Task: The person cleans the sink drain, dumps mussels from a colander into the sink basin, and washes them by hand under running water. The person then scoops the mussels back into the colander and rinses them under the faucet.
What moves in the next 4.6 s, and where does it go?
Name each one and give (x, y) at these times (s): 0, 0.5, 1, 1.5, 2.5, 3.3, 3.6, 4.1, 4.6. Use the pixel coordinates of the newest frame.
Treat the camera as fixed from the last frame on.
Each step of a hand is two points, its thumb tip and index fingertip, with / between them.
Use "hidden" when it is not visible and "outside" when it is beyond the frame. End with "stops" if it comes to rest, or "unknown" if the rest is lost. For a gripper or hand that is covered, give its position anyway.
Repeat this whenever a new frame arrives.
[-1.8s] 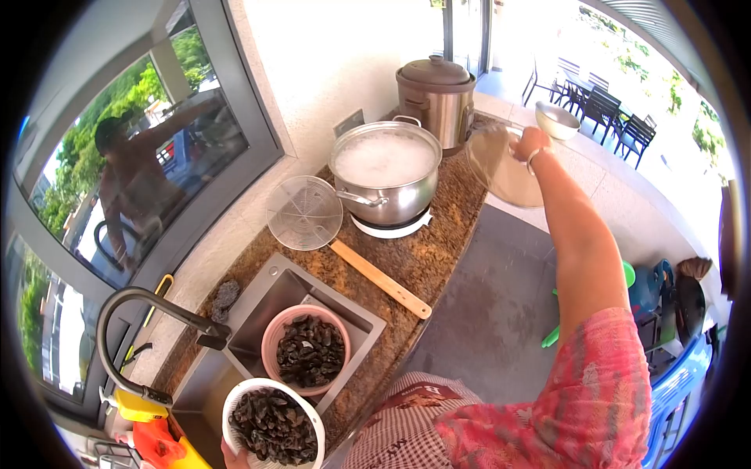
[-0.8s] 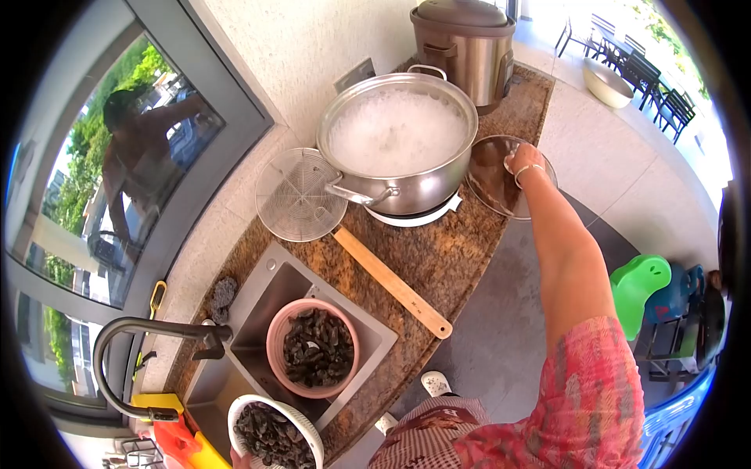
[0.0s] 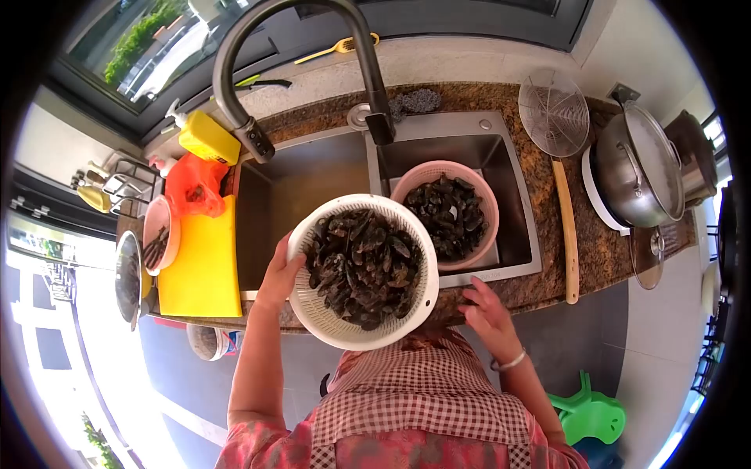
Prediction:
white colander of mussels: (363, 271) (363, 270) (363, 270) (360, 270) (364, 268) (375, 273) stops
left hand: (302, 257)/(298, 233) (268, 253)/(272, 251) (325, 272)/(325, 258) (317, 267)/(319, 246) (343, 305)/(351, 269) (313, 227)/(310, 215) (334, 235)/(334, 230) (334, 241)/(335, 241) (333, 237)/(336, 238)
right hand: (466, 314)/(474, 282) (409, 305)/(411, 293) (411, 302)/(410, 297) (409, 304)/(408, 301) (408, 307)/(412, 294) (409, 316)/(414, 300) stops

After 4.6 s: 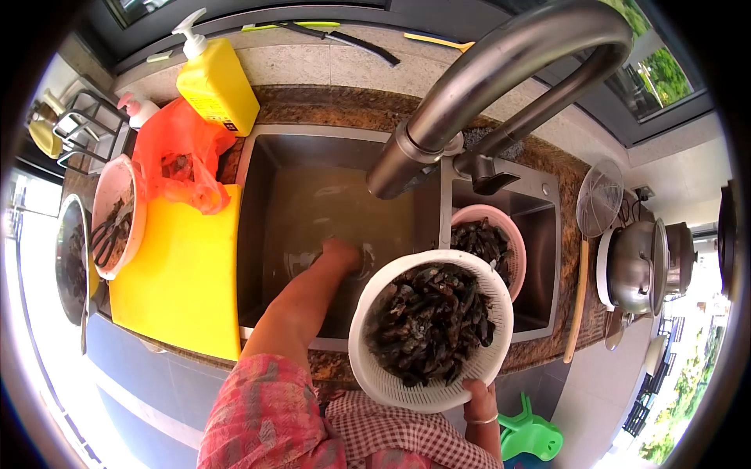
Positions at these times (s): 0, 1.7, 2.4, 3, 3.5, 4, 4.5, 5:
left hand: (351, 257)/(349, 256) (361, 235)/(358, 221) (357, 237)/(354, 224) (379, 271)/(381, 259) (315, 211)/(309, 199) (364, 276)/(362, 270) (346, 256)/(340, 255) (351, 261)/(341, 260)

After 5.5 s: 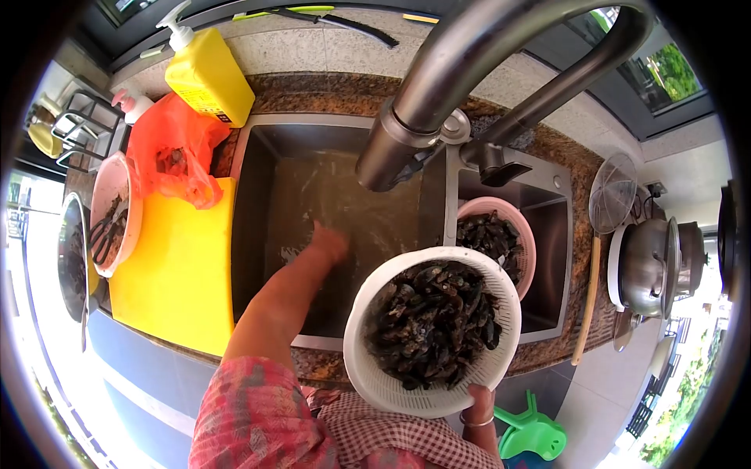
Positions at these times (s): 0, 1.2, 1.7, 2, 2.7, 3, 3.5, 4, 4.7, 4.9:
left hand: (345, 245)/(340, 243) (327, 221)/(327, 214) (324, 216)/(324, 206) (331, 231)/(331, 226) (327, 222)/(327, 215) (332, 234)/(331, 230) (353, 256)/(343, 252) (358, 241)/(352, 237) (335, 253)/(333, 250) (327, 243)/(326, 243)

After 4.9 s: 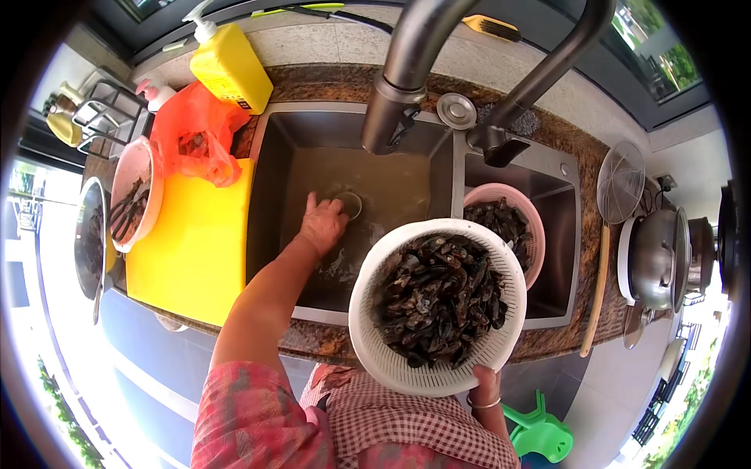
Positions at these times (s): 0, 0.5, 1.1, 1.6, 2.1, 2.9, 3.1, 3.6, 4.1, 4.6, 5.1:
metal drain strainer cup: (346, 206) (316, 222) (256, 244) (211, 244) (200, 252) (218, 253) (237, 276) (289, 274) (200, 228) (186, 134) (172, 127)
left hand: (340, 223)/(339, 224) (308, 252)/(314, 243) (252, 276)/(256, 269) (208, 271)/(211, 265) (251, 327)/(247, 325) (248, 264)/(213, 229) (271, 286)/(224, 243) (319, 291)/(279, 251) (232, 240)/(202, 207) (188, 140)/(183, 121) (183, 136)/(163, 112)

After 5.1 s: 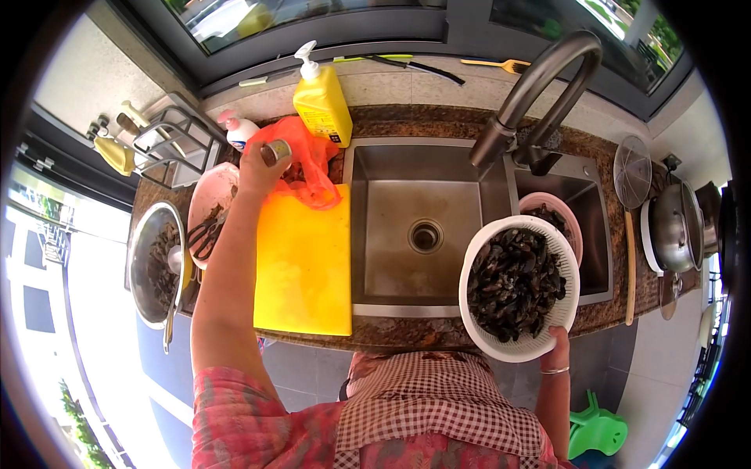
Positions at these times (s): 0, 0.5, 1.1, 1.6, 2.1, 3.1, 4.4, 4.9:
metal drain strainer cup: (276, 152) (288, 179) (285, 183) (281, 171) (370, 223) (490, 186) (474, 190) (459, 186)
left hand: (286, 161)/(261, 139) (298, 181)/(277, 160) (298, 189)/(274, 173) (275, 165)/(281, 161) (331, 198)/(376, 193) (482, 177)/(476, 174) (467, 181)/(470, 180) (442, 192)/(445, 164)
right hand: (553, 329)/(547, 307) (554, 327)/(547, 306) (554, 327)/(546, 307) (554, 327)/(547, 307) (554, 327)/(547, 307) (543, 341)/(537, 329) stops

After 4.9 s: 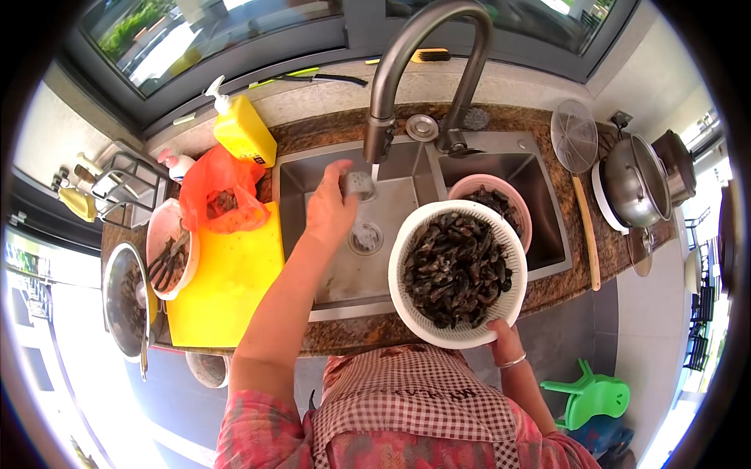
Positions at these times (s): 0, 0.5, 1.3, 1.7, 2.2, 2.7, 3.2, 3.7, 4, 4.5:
white colander of mussels: (458, 273) (458, 273) (461, 276) (459, 275) (470, 275) (495, 292) (485, 293) (487, 300) stops
metal drain strainer cup: (358, 185) (326, 260) (333, 252) (324, 259) stops
pull-out faucet spray head: (378, 141) (378, 141) (378, 141) (377, 137) (353, 136) (395, 166) (361, 144) (366, 175) (387, 173) (348, 154)
left hand: (352, 194)/(350, 166) (317, 252)/(315, 239) (332, 252)/(325, 247) (394, 150)/(374, 111) (363, 154)/(346, 129) (406, 192)/(392, 169) (371, 160)/(356, 134) (369, 208)/(358, 186) (399, 202)/(383, 183) (355, 175)/(340, 149)
right hand: (492, 321)/(486, 309) (491, 323)/(485, 312) (493, 325)/(488, 308) (492, 324)/(487, 305) (493, 333)/(490, 312) (513, 353)/(516, 327) (507, 357)/(508, 332) (508, 362)/(509, 337) stops

